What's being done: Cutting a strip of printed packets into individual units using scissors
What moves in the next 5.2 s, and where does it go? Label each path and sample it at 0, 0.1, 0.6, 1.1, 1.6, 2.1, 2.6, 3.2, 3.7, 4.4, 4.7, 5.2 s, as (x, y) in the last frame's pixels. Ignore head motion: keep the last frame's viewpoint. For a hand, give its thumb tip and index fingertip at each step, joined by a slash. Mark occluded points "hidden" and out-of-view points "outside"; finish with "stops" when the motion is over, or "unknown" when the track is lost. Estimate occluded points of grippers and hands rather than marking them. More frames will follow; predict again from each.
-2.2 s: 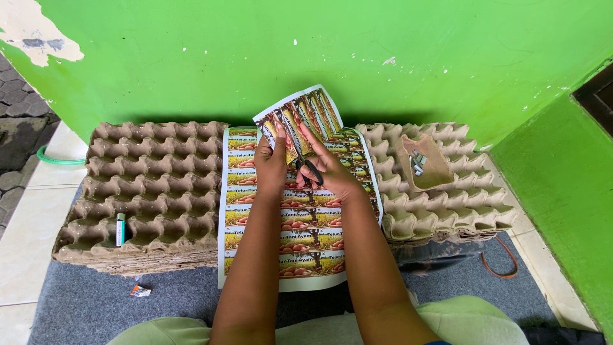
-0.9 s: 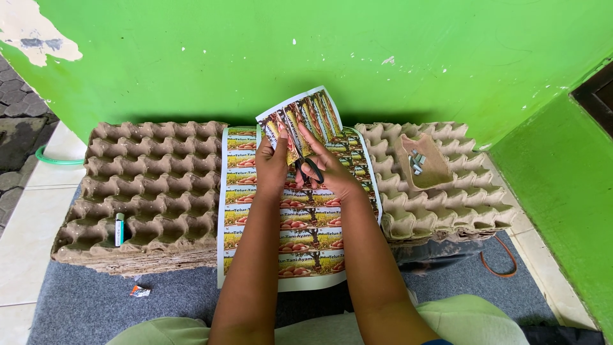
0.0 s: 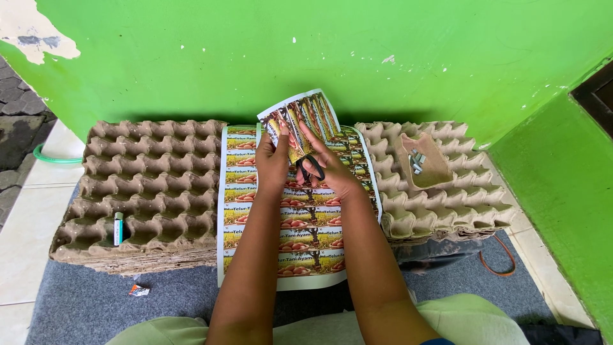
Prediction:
left hand: (281, 134)/(286, 140) (283, 127)/(280, 126) (292, 116)/(264, 92) (282, 121)/(257, 119) (279, 127)/(280, 129) (279, 131)/(279, 124) (278, 130)/(279, 122) (277, 130)/(278, 125) (277, 128)/(285, 134) stops

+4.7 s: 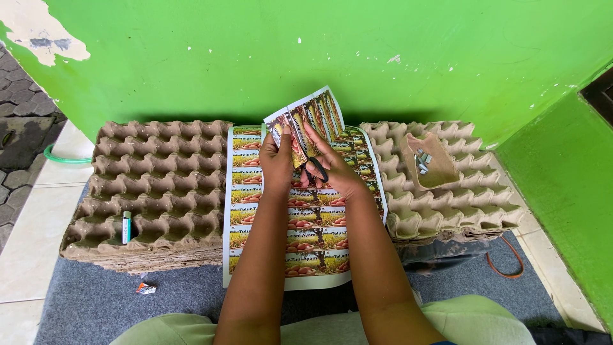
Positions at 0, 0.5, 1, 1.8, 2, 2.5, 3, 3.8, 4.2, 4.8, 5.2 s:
right hand: (304, 166)/(307, 126) (303, 168)/(307, 126) (303, 168)/(300, 139) (302, 170)/(302, 134) (302, 169)/(304, 129) (305, 168)/(307, 126) stops

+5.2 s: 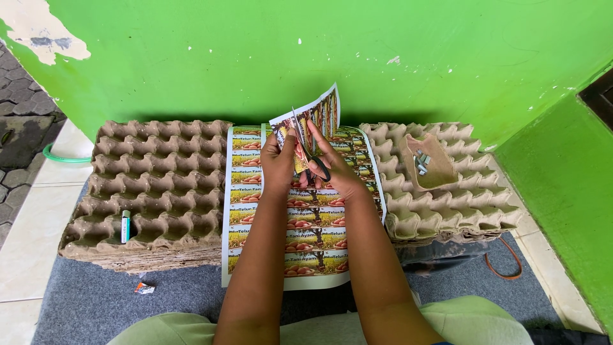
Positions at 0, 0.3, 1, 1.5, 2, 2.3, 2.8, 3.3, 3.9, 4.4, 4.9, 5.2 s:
left hand: (291, 130)/(294, 139) (292, 129)/(295, 139) (290, 129)/(295, 142) (278, 130)/(290, 139) (287, 127)/(294, 140) stops

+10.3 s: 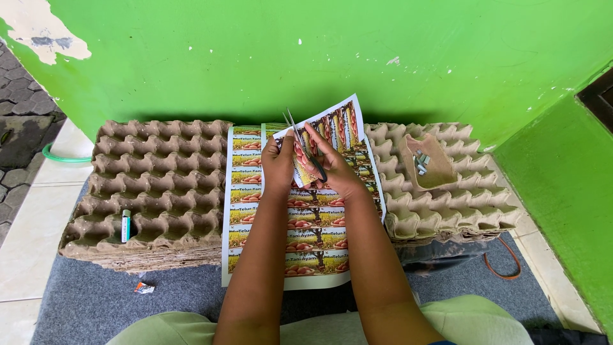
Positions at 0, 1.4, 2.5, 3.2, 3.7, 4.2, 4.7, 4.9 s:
black-handled scissors: (308, 157) (306, 156) (322, 141) (317, 139) (348, 130) (335, 132) (333, 135) (316, 145)
strip of printed labels: (333, 129) (333, 130) (324, 160) stops
single printed label: hidden (298, 159) (294, 165) (303, 161) (320, 136) (305, 134) (286, 125) (281, 127)
left hand: (289, 134)/(295, 138) (287, 134)/(291, 124) (280, 134)/(291, 120) (300, 133)/(297, 124) (305, 138)/(296, 126) (308, 139)/(296, 128) (287, 132)/(283, 135) (281, 132)/(278, 139)
right hand: (300, 168)/(306, 122) (300, 169)/(304, 125) (316, 152)/(326, 118) (305, 149)/(312, 126) (328, 136)/(341, 123) (318, 140)/(330, 127) (327, 138)/(328, 130) (309, 152)/(311, 138)

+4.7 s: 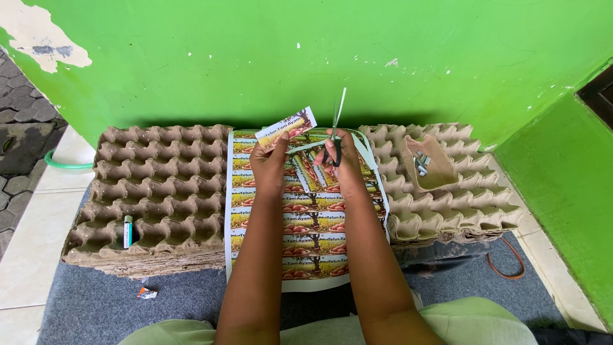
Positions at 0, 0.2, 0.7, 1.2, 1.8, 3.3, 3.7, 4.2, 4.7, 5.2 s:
black-handled scissors: (333, 138) (316, 148) (312, 151) (311, 151) stops
single printed label: (285, 128) (281, 130) (273, 130) (275, 130) (276, 130) (271, 133) stops
left hand: (287, 136)/(283, 138) (281, 135)/(278, 143) (271, 135)/(267, 142) (277, 133)/(272, 136) (278, 134)/(273, 134) (288, 134)/(286, 138) (287, 135)/(286, 140) (291, 130)/(289, 141) (289, 133)/(286, 140) (291, 135)/(288, 140)
right hand: (326, 141)/(328, 132) (309, 155)/(311, 141) (306, 160)/(307, 143) (306, 161)/(307, 138) (304, 165)/(310, 129) (303, 171)/(308, 130) (302, 172)/(308, 131) (302, 173)/(307, 132) (300, 174)/(308, 130) (303, 169)/(304, 130)

